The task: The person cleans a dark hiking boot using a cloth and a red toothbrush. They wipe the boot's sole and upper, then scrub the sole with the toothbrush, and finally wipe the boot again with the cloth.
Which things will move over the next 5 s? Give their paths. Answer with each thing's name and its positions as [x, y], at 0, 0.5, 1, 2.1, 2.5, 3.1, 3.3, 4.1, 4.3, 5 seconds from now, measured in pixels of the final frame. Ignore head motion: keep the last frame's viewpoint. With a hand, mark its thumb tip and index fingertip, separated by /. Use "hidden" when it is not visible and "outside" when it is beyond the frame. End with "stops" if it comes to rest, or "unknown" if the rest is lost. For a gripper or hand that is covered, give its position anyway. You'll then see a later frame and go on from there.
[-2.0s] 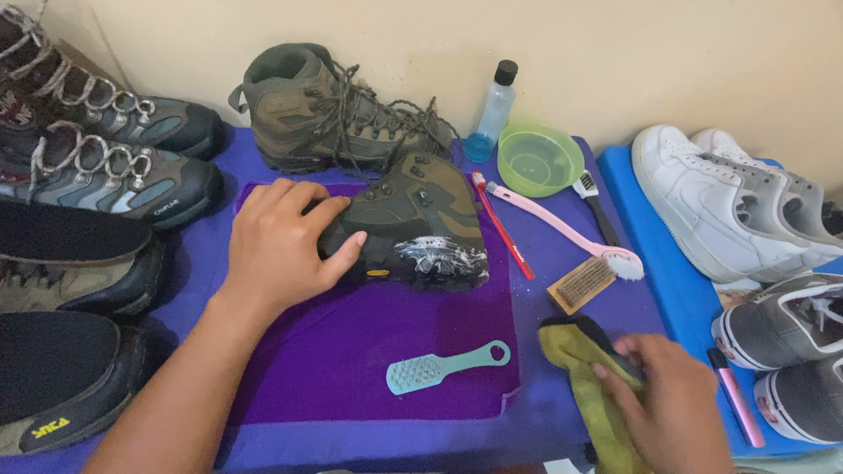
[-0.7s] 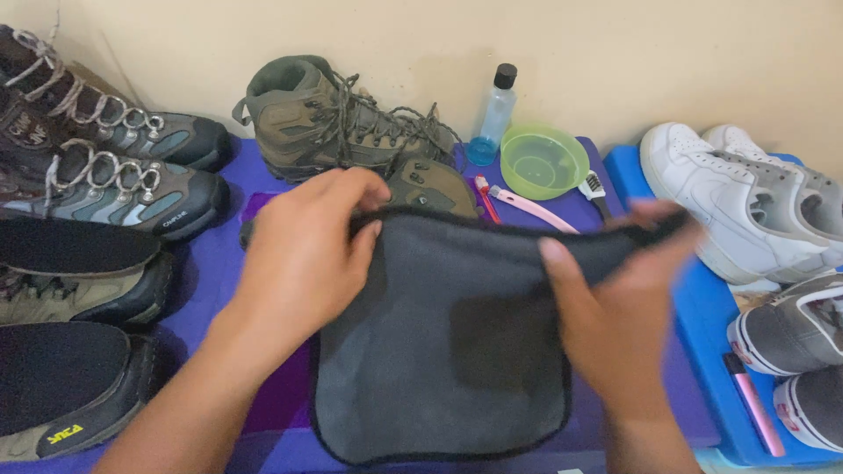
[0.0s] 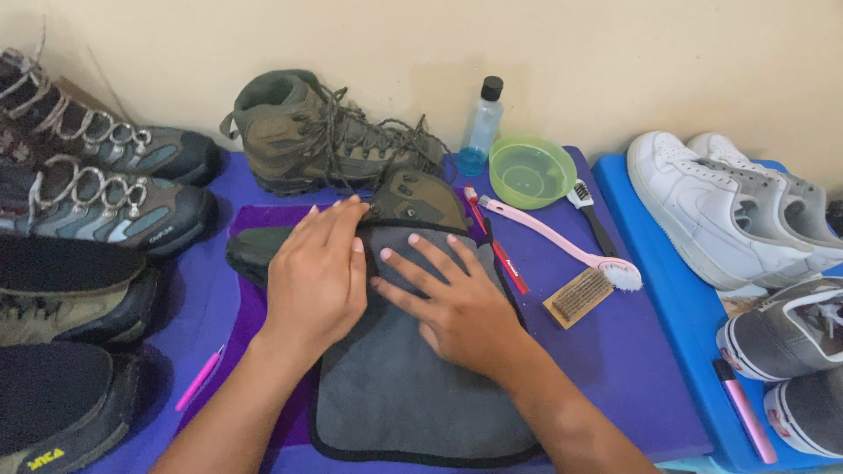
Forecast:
dark olive-brown hiking boot: [395, 217] [391, 219] [382, 235] [382, 233] [386, 230] [385, 239] [383, 230] [383, 236] [384, 239] [385, 231]
gray and yellow-green cloth: [408, 362] [427, 355] [458, 355] [444, 353] [440, 364] [461, 339] [450, 359] [454, 353] [465, 350] [456, 367]
left hand: [354, 239]/[366, 208] [362, 238]/[362, 201] [371, 240]/[368, 207] [352, 244]/[361, 213] stops
right hand: [420, 310]/[375, 284] [416, 291]/[411, 279] [478, 272]/[472, 278] [457, 271]/[450, 261] [407, 290]/[385, 267] [515, 276]/[494, 255] [401, 289]/[381, 267] [467, 284]/[460, 282] [500, 276]/[491, 286] [407, 300]/[404, 267]

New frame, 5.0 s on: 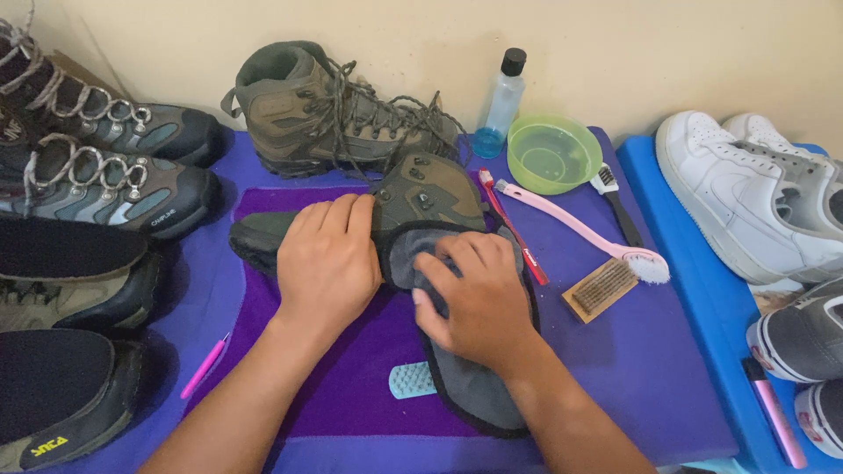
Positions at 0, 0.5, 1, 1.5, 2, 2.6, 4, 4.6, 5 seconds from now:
gray and yellow-green cloth: [468, 362] [467, 369] [543, 311] [499, 367] [514, 359] [507, 370] [490, 369] [482, 378] [478, 378]
right hand: [416, 291]/[413, 256] [405, 291]/[402, 273] [675, 233]/[633, 244] [492, 268]/[489, 250] [551, 264]/[537, 252] [521, 282]/[515, 275] [478, 267]/[479, 256] [448, 267]/[450, 267] [441, 278]/[433, 254]

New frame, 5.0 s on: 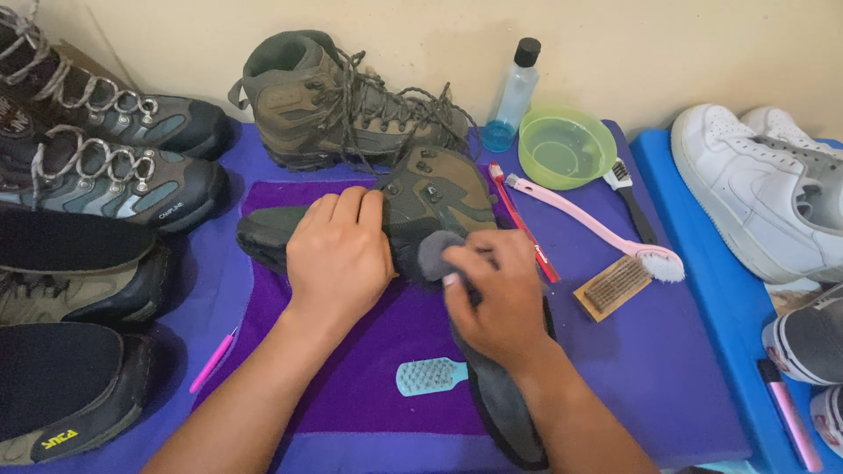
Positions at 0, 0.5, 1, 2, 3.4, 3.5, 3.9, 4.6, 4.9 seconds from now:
gray and yellow-green cloth: [494, 382] [496, 392] [540, 340] [500, 393] [589, 389] [580, 384] stops
left hand: [368, 223]/[376, 200] [368, 222]/[374, 199] [368, 223]/[374, 200] [368, 221]/[375, 200] [374, 222]/[371, 210] [375, 222]/[369, 211] [390, 209]/[363, 184] [370, 186]/[353, 189] [442, 290]/[401, 173]
right hand: [451, 274]/[444, 250] [424, 274]/[418, 256] [408, 286]/[411, 272] [428, 278]/[419, 262] [590, 356]/[589, 317] [587, 320]/[595, 306] [520, 200]/[513, 201] [500, 215]/[495, 182] [496, 213]/[490, 184]

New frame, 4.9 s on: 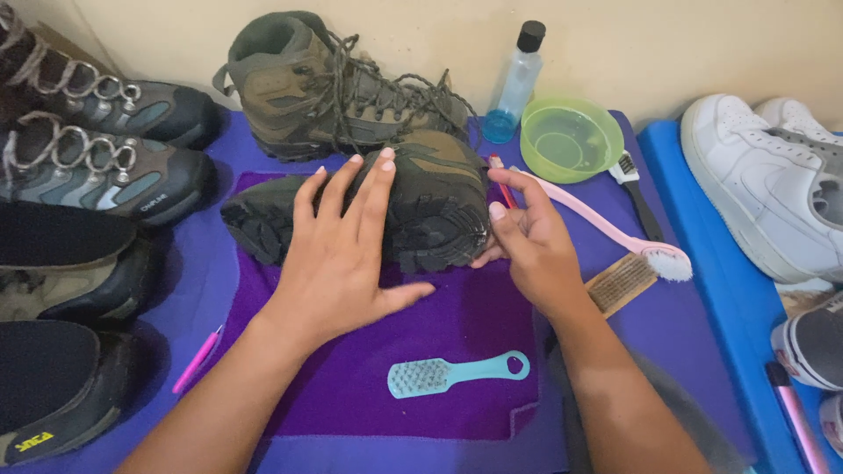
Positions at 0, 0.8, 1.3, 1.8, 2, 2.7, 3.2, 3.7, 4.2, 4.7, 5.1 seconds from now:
gray and yellow-green cloth: [652, 402] [593, 420] [704, 446] [510, 348] [506, 345] [505, 353] [508, 350] [511, 351] [508, 355] [516, 355] [526, 362]
left hand: [436, 289]/[392, 166] [396, 260]/[390, 171] [388, 257]/[393, 168] [390, 258]/[397, 168] [389, 258]/[402, 170] [388, 262]/[402, 175] stops
right hand: [494, 209]/[488, 177] [582, 388]/[587, 340] [754, 369]/[735, 354] [480, 246]/[508, 217] [492, 249]/[504, 212] [511, 243]/[518, 229] [511, 244]/[510, 219] [504, 230]/[507, 209] [505, 247]/[511, 220] [495, 221]/[495, 202] [492, 223]/[482, 194]

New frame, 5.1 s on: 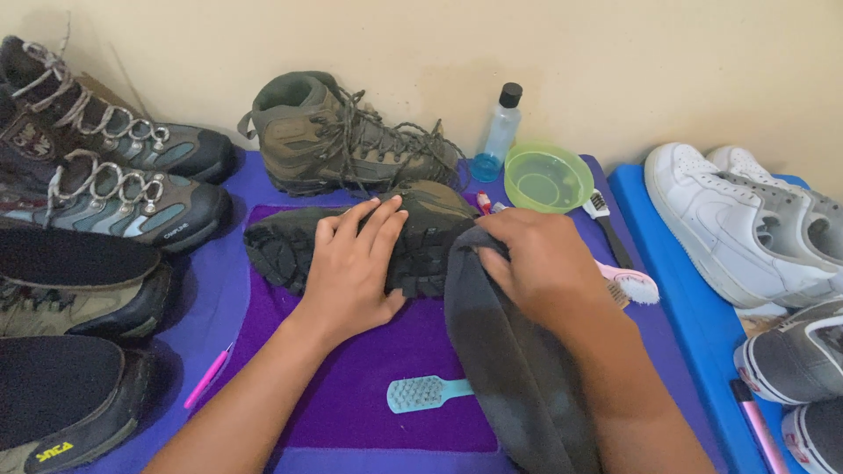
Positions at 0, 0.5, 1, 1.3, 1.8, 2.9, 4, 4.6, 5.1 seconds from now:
right hand: [482, 250]/[473, 225] [492, 252]/[470, 231] [529, 276]/[508, 251] [529, 261]/[513, 234] [501, 260]/[484, 235] [490, 281]/[482, 240] [477, 249]/[461, 218] [484, 276]/[493, 237] [480, 271]/[503, 268]

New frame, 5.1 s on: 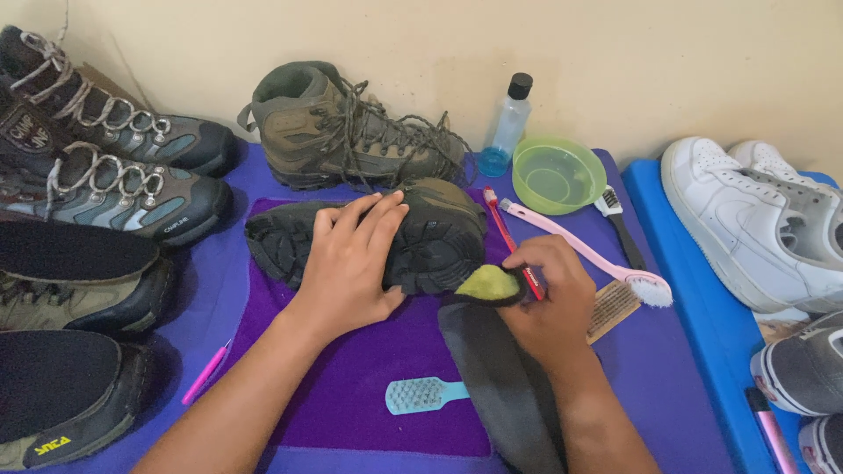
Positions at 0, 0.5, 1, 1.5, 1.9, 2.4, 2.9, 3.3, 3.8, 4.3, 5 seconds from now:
dark olive-brown hiking boot: [408, 238] [410, 239] [413, 239] [415, 241] [413, 239] [409, 239] [404, 236] [391, 208] [381, 200] [426, 175] [390, 179]
gray and yellow-green cloth: [501, 371] [498, 368] [499, 361] [495, 363] [495, 363] [498, 371] [510, 379] [511, 377] [579, 388] [792, 411] [594, 401]
left hand: [389, 285]/[407, 207] [392, 286]/[408, 208] [393, 288]/[411, 209] [391, 292]/[415, 214] [391, 289]/[411, 207] [392, 284]/[408, 202] [389, 278]/[407, 195] [382, 262]/[382, 183] [396, 261]/[318, 180] [447, 249]/[337, 183] [412, 216]/[336, 201]
right hand: [483, 271]/[506, 269] [483, 270]/[471, 221] [479, 258]/[468, 233] [480, 261]/[463, 227] [490, 274]/[481, 241] [486, 279]/[506, 288] [547, 303]/[536, 295] [544, 290]/[528, 284] [697, 325]/[682, 324] [786, 330]/[762, 312] [489, 361]/[492, 209]

